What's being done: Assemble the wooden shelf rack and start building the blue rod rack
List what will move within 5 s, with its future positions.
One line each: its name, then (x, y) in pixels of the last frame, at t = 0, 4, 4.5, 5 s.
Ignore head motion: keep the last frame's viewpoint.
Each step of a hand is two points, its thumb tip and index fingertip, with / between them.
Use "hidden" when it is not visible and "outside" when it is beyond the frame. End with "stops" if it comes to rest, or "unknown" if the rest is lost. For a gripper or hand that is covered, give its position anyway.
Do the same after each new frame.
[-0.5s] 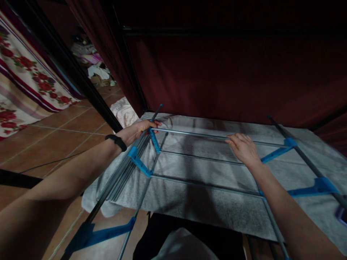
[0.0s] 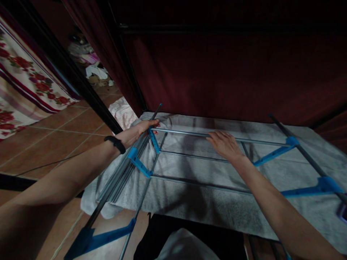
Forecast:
gray metal crossbar rod: (216, 136) (208, 136) (204, 137) (207, 136)
right hand: (209, 139)/(209, 138) (283, 137)/(284, 143) (280, 136)/(281, 142) (291, 140)/(285, 137)

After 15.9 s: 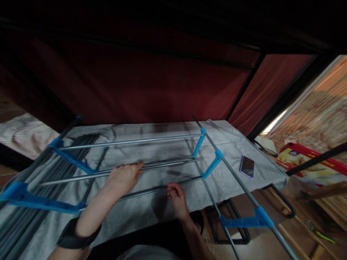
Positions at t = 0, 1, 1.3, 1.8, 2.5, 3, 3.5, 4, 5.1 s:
metal rod rack frame with blue connectors: (152, 190) (152, 190) (152, 190) (152, 190) (159, 186) (162, 186) (150, 193) (150, 193) hidden
gray metal crossbar rod: (127, 170) (134, 169) (134, 167) (137, 166) (139, 163) (138, 163) (145, 164) (143, 159) (147, 157)
left hand: (139, 171)/(143, 168) (138, 170)/(139, 169) (138, 170)/(139, 169) (140, 168)/(142, 167) (143, 165)/(144, 163) (144, 162)/(144, 162) (144, 166)/(146, 165) (127, 165)/(130, 163) unknown
right hand: (171, 190)/(169, 187) (182, 154)/(182, 154) (180, 154)/(180, 153) (181, 153)/(182, 152) (197, 154)/(196, 148) (198, 154)/(196, 149) (179, 163)/(180, 155) (158, 160)/(151, 158) (157, 159)/(149, 156)

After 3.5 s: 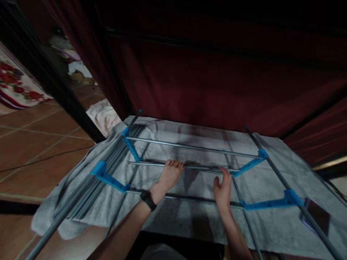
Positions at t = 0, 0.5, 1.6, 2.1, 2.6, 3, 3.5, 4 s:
metal rod rack frame with blue connectors: (184, 198) (184, 198) hidden (179, 199) (178, 197) stops
gray metal crossbar rod: (183, 167) (183, 162) (186, 159) (183, 161) stops
left hand: (183, 169)/(184, 168) (171, 165)/(173, 163) unknown
right hand: (219, 178)/(221, 168) (196, 167)/(189, 162) (196, 165)/(188, 160) (153, 157)/(150, 154) (155, 153)/(150, 146) (155, 155)/(151, 149) (155, 155)/(151, 149) (154, 155)/(152, 153)

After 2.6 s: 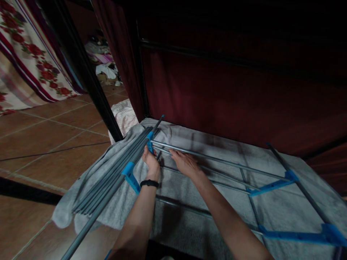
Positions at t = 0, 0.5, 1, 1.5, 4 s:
right hand: (173, 158)/(169, 151) (173, 160)/(168, 154) (172, 160)/(168, 154) (172, 161)/(169, 158) (157, 155)/(157, 155)

